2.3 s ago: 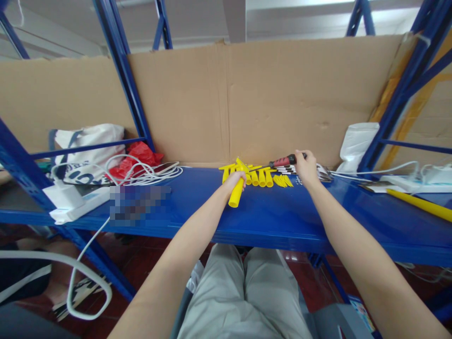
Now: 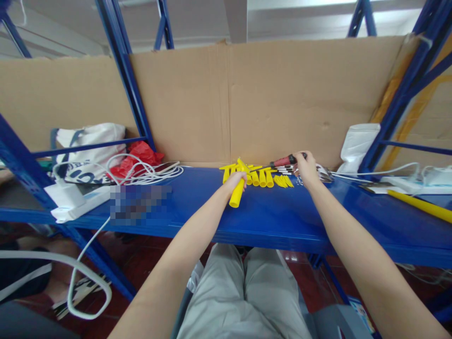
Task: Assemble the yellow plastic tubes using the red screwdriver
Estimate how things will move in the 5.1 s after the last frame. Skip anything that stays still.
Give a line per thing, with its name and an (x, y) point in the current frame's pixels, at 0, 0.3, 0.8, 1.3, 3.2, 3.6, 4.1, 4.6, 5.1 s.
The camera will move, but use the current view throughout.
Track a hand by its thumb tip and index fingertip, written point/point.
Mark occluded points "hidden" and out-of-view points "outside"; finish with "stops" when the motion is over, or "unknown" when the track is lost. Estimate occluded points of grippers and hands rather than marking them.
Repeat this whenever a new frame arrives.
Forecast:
red and black screwdriver: (279, 163) (280, 164) (279, 163) (280, 163) (281, 163) (280, 163) (281, 163) (283, 165) (263, 177)
right hand: (293, 148)/(294, 155) (294, 148)/(295, 157) (292, 148)/(294, 155) (293, 147)/(296, 157) (294, 148)/(296, 154) (295, 147)/(297, 155) (291, 149)/(295, 156) (295, 149)/(297, 155) (269, 168)/(275, 173)

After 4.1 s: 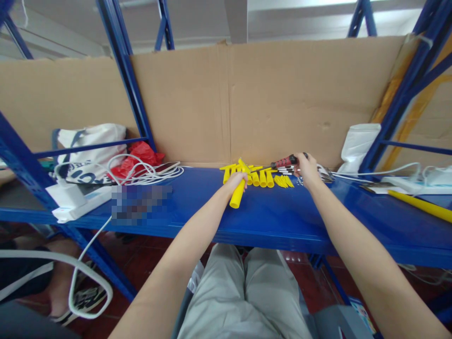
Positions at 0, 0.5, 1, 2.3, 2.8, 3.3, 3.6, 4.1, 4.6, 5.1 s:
yellow plastic tube with angled nozzle: (240, 185) (241, 184) (241, 184) (246, 190) (245, 188) (245, 188) (245, 188) (244, 188) (249, 187) (249, 188)
red and black screwdriver: (281, 164) (283, 165) (263, 178) (259, 190) stops
left hand: (247, 180)/(246, 180) (247, 180)/(247, 178) (248, 180)/(247, 179) (256, 187)/(257, 185) (253, 183)/(252, 182) (252, 182)/(251, 180) (253, 183)/(252, 181) (254, 182)/(252, 181) (259, 181)/(259, 182) (259, 181)/(261, 183)
right hand: (292, 150)/(295, 157) (296, 149)/(297, 155) (269, 168)/(276, 174) (265, 179)/(267, 179) (271, 176)/(271, 178) (309, 180)/(309, 181) (309, 183)/(305, 184) (299, 173)/(297, 176) (272, 164)/(267, 172) (270, 168)/(265, 171)

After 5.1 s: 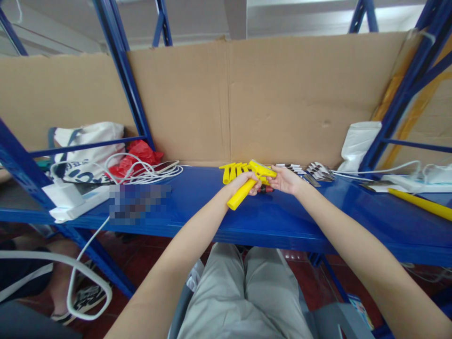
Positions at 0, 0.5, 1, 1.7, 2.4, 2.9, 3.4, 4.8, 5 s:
red and black screwdriver: (261, 189) (261, 189) (261, 189) (261, 189) (257, 188) (268, 173) (281, 157) hidden (280, 159)
left hand: (258, 180)/(261, 182) (255, 177)/(255, 177) (250, 178)/(253, 176) (253, 178)/(251, 172) (253, 178)/(242, 166) (251, 174)/(241, 164) (256, 173)/(246, 167) (257, 180)/(248, 168) (255, 180)/(248, 167)
right hand: (270, 167)/(265, 170) (279, 166)/(275, 169) (306, 166)/(295, 167) (298, 166)/(294, 168) (264, 195)/(269, 194) (275, 157)/(282, 165) (304, 140)/(304, 152) unknown

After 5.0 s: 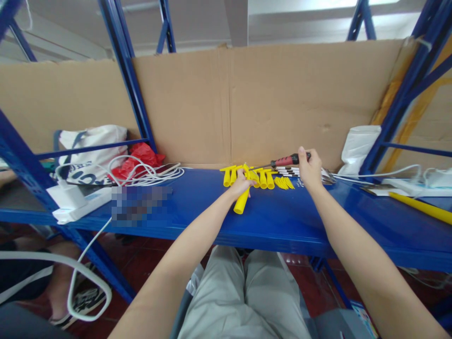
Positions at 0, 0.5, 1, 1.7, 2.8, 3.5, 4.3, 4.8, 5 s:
left hand: (255, 183)/(248, 170) (249, 178)/(244, 167) stops

